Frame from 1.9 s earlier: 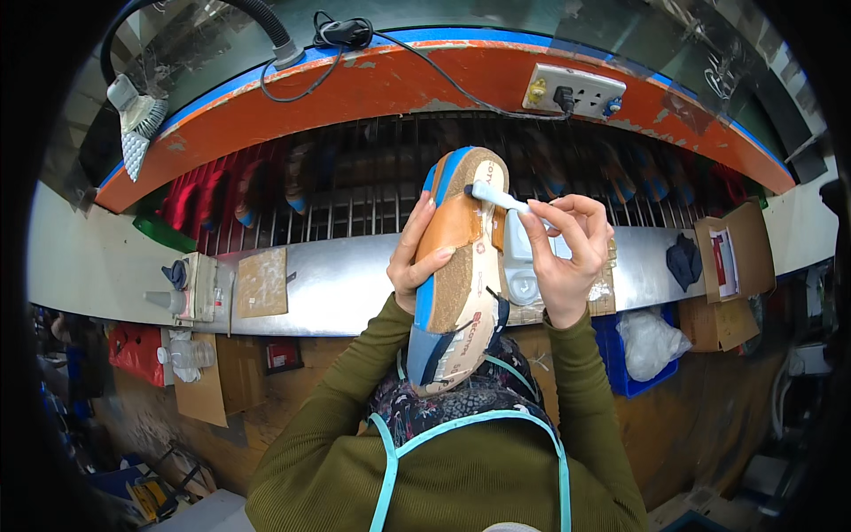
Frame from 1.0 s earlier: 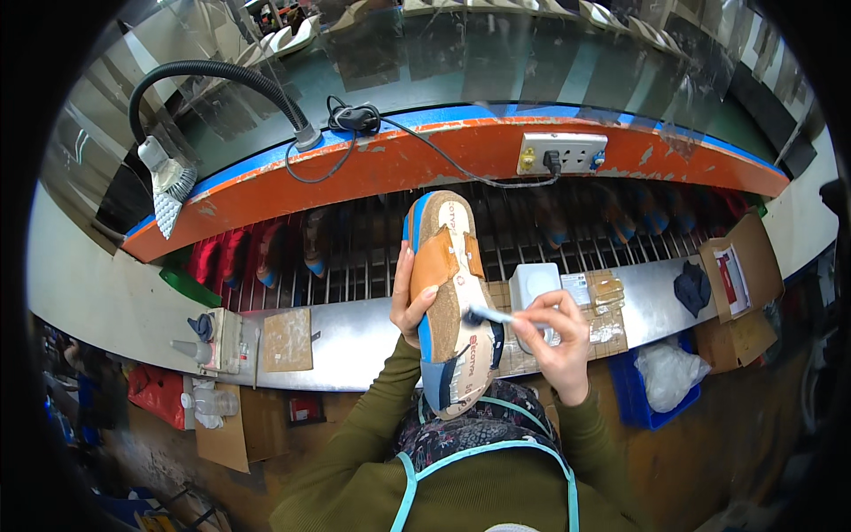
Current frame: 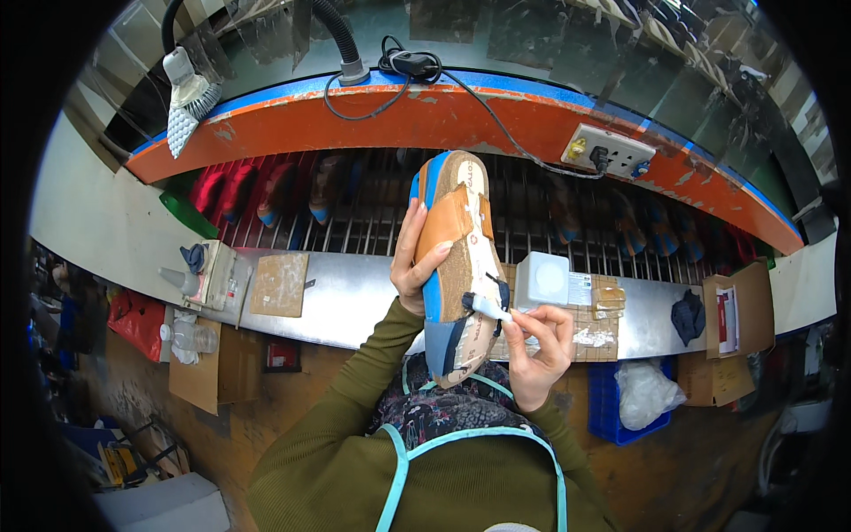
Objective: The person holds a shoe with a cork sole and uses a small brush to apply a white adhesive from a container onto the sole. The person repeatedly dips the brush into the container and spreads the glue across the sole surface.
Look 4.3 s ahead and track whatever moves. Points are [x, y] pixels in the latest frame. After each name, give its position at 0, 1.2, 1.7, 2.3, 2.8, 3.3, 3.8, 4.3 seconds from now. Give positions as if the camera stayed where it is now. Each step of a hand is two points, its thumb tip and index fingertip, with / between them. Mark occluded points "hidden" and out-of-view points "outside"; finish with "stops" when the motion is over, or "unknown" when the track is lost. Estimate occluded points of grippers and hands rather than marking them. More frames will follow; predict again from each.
cork-soled sandal on blue last: [457, 266] [445, 268] [449, 263] [455, 258] [454, 269] [458, 284] [414, 293] [411, 287]
small white glue brush: [500, 314] [491, 299] [491, 324] [498, 325] [490, 343] [506, 357] [545, 337] [539, 346]
left hand: [467, 263]/[448, 247] [453, 262]/[431, 232] [449, 252]/[431, 221] [469, 257]/[440, 216] [455, 252]/[450, 221] [488, 303]/[473, 243] [336, 267]/[444, 238] [361, 253]/[435, 257]
right hand: [499, 326]/[511, 312] [494, 310]/[502, 300] [499, 336]/[507, 322] [501, 334]/[515, 319] [492, 347]/[508, 335] [507, 362]/[519, 352] [549, 341]/[552, 343] [547, 346]/[542, 353]

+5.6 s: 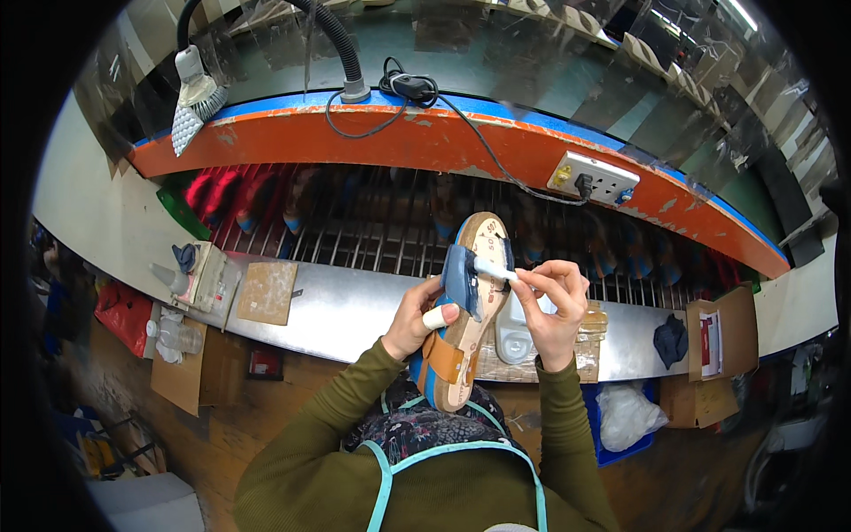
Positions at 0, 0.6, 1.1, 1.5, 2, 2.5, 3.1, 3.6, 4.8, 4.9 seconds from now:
cork-soled sandal on blue last: [463, 313] [465, 313] [458, 319] [450, 313] [448, 306] [447, 305] [408, 282] [406, 284] [367, 277] [366, 276]
small white glue brush: [508, 275] [519, 287] [491, 295] [483, 317] [478, 334] [479, 353] [468, 352] [461, 357] [468, 335] [471, 334]
left hand: [455, 310]/[468, 285] [451, 275]/[481, 289] [441, 279]/[467, 288] [434, 275]/[461, 289] [429, 265]/[458, 276] [426, 261]/[458, 266] [381, 270]/[400, 266] [374, 252]/[408, 250] [308, 290]/[348, 248] [307, 289]/[347, 248]
right hand: [512, 285]/[519, 272] [524, 297]/[535, 285] [500, 307]/[507, 299] [489, 328]/[496, 317] [485, 343]/[492, 333] [486, 356]/[492, 345] [475, 362]/[481, 353] [470, 362]/[474, 349] [476, 349]/[483, 340] [477, 350]/[483, 342]

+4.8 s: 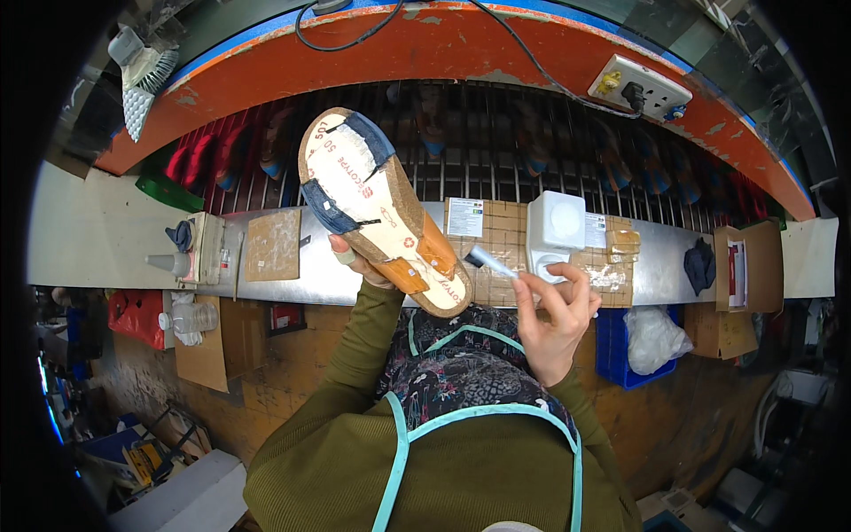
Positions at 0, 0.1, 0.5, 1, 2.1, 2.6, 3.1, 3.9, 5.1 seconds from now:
cork-soled sandal on blue last: [379, 213] [378, 212] [386, 207] [397, 202] [348, 166] [344, 173] hidden hidden hidden
cork-soled sandal on blue last: hidden hidden hidden hidden [423, 148] [438, 161] [439, 235] [439, 204] [542, 260]
small white glue brush: [505, 270] [509, 270] [487, 269] [483, 280] [449, 147] [474, 175] [508, 214] [558, 285] [587, 236]
left hand: [312, 241]/[352, 183] [312, 240]/[351, 183] [325, 218]/[362, 172] [348, 195]/[390, 168] [324, 158]/[347, 149] [324, 171]/[338, 165] [394, 206]/[439, 208] [451, 280]/[400, 134] [544, 259]/[541, 243]
right hand: [516, 286]/[524, 276] [517, 288]/[524, 278] [498, 284]/[507, 267] [493, 289]/[500, 275] [430, 154]/[450, 162] [433, 150]/[444, 137] [476, 253]/[497, 232] [563, 290]/[567, 291] [595, 255]/[603, 245]

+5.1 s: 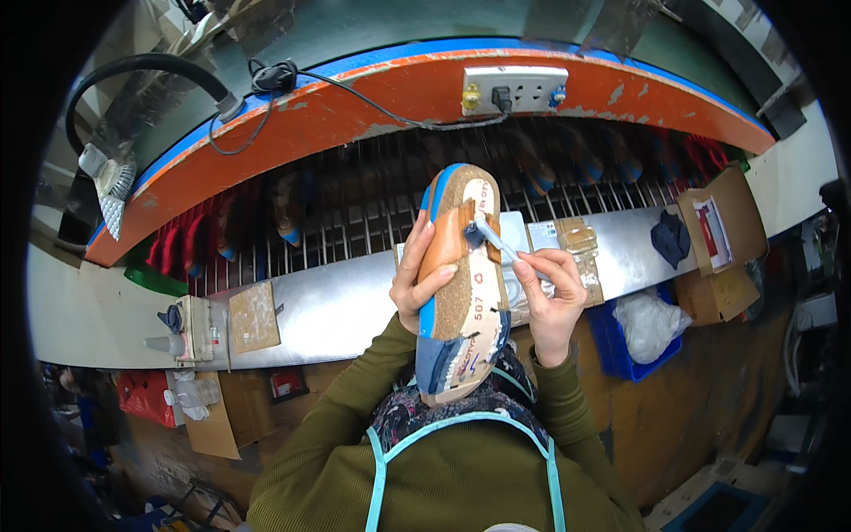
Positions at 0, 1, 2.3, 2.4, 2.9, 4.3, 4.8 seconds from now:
cork-soled sandal on blue last: [461, 282] [417, 263] [406, 269] [400, 267] [401, 259] [393, 264] [383, 267]
small white glue brush: [503, 247] [482, 215] [471, 264] [468, 293] [447, 234] [449, 292] [448, 296]
left hand: [470, 281]/[453, 268] [433, 261]/[410, 250] [413, 270]/[393, 261] [411, 264]/[387, 257] [410, 259]/[390, 253] [406, 257]/[381, 232] [395, 256]/[371, 231]
right hand: [515, 264]/[521, 252] [501, 227]/[510, 210] [485, 274]/[491, 259] [480, 294]/[482, 281] [467, 248]/[474, 233] [465, 305]/[469, 295] [461, 307]/[467, 293]

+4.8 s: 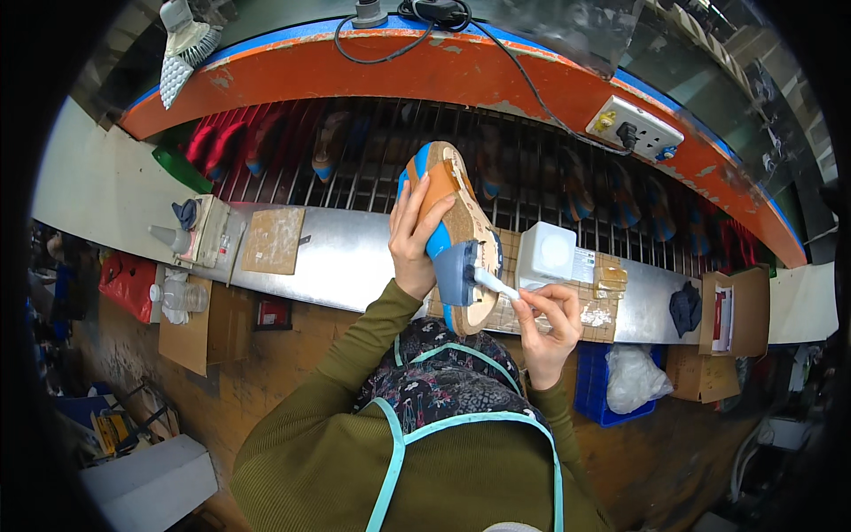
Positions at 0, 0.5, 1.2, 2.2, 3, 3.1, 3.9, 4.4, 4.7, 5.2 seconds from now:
cork-soled sandal on blue last: [449, 237] [454, 234] [461, 241] [466, 246] [390, 235] [393, 249] [446, 255] [490, 267] [482, 267] [472, 265]
small white glue brush: [503, 287] [501, 293] [491, 327] [515, 308] [548, 322] [548, 318] [540, 302] [526, 263] [534, 237] [526, 243]
left hand: [462, 230]/[452, 198] [455, 225]/[449, 190] [475, 234]/[461, 195] [478, 239]/[463, 198] [364, 251]/[373, 218] [320, 252]/[375, 209] [413, 217]/[454, 225] [476, 258]/[491, 241] [476, 269]/[482, 242] [466, 250]/[478, 239]
right hand: [511, 303]/[522, 291] [511, 314]/[523, 304] [508, 331]/[524, 320] [516, 325]/[534, 314] [553, 330]/[556, 332] [553, 325]/[556, 328] [547, 312]/[546, 313] [535, 284]/[546, 274] [543, 257]/[553, 247] [536, 255]/[547, 245]

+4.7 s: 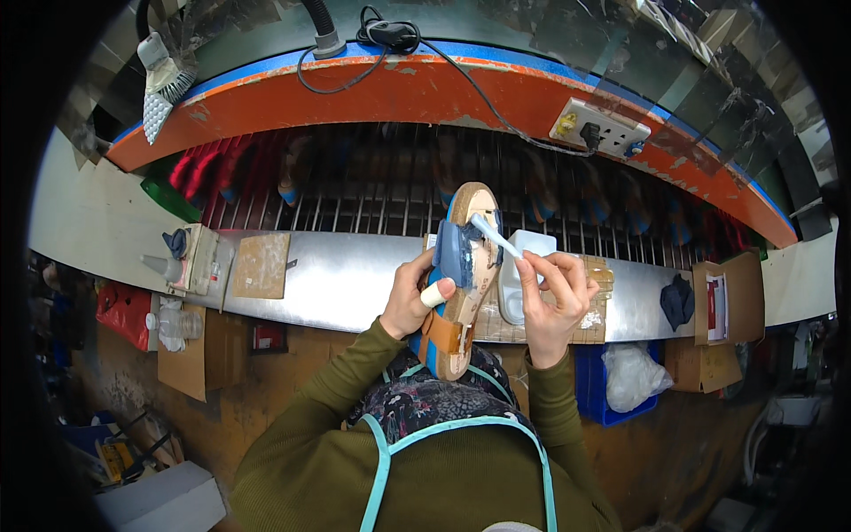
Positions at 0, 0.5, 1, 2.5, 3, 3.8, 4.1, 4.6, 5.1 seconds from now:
cork-soled sandal on blue last: [459, 279] [449, 278] [449, 274] [434, 256] [423, 254] [389, 248] [397, 255] [392, 250] [385, 244]
small white glue brush: [507, 246] [500, 253] [502, 268] [475, 282] [473, 273] [455, 314] [451, 315] [449, 338] [457, 332]
left hand: [451, 282]/[459, 255] [441, 265]/[455, 252] [425, 227]/[465, 230] [406, 217]/[443, 224] [385, 224]/[428, 217] [352, 217]/[392, 212] [359, 211]/[402, 207] [341, 217]/[397, 204] [331, 231]/[384, 204]
right hand: [517, 265]/[527, 254] [511, 263]/[520, 253] [509, 285]/[519, 276] [488, 297]/[496, 286] [486, 287]/[494, 278] [467, 325]/[475, 313] [465, 326]/[472, 313] [463, 339]/[468, 329] [476, 341]/[484, 331]

